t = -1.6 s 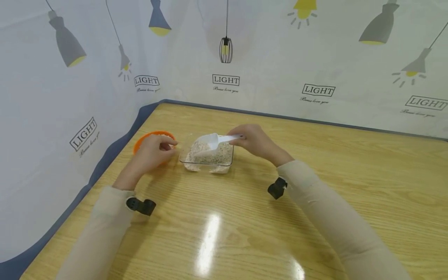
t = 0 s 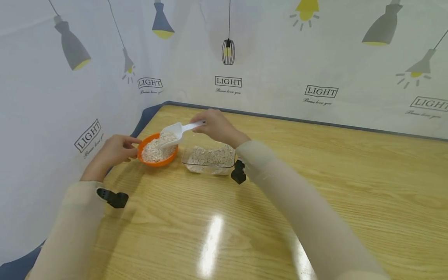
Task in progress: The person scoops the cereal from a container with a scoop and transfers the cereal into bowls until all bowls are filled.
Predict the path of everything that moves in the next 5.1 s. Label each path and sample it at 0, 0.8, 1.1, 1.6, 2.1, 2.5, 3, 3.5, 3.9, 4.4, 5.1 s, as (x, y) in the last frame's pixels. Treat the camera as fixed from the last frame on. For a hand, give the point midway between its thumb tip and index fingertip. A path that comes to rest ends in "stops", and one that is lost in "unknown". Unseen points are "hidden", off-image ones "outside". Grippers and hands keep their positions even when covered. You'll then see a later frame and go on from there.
white plastic scoop: (177, 131) (166, 133) (164, 134) (167, 130) (171, 133) (174, 132) (177, 128) (190, 125) (208, 133) (219, 145) (224, 154)
right hand: (193, 129) (180, 129) (178, 130) (182, 127) (185, 129) (189, 127) (192, 124) (205, 123) (223, 131) (233, 142) (237, 149)

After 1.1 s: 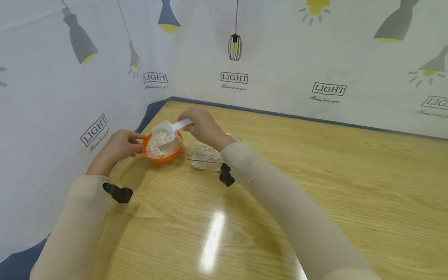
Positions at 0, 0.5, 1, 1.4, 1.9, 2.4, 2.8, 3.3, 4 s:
white plastic scoop: (169, 130) (172, 126) (176, 130) (180, 128) (183, 124) (196, 122) (214, 130) (224, 142) (229, 151)
right hand: (183, 126) (187, 123) (190, 125) (194, 124) (197, 121) (211, 120) (228, 128) (239, 139) (243, 146)

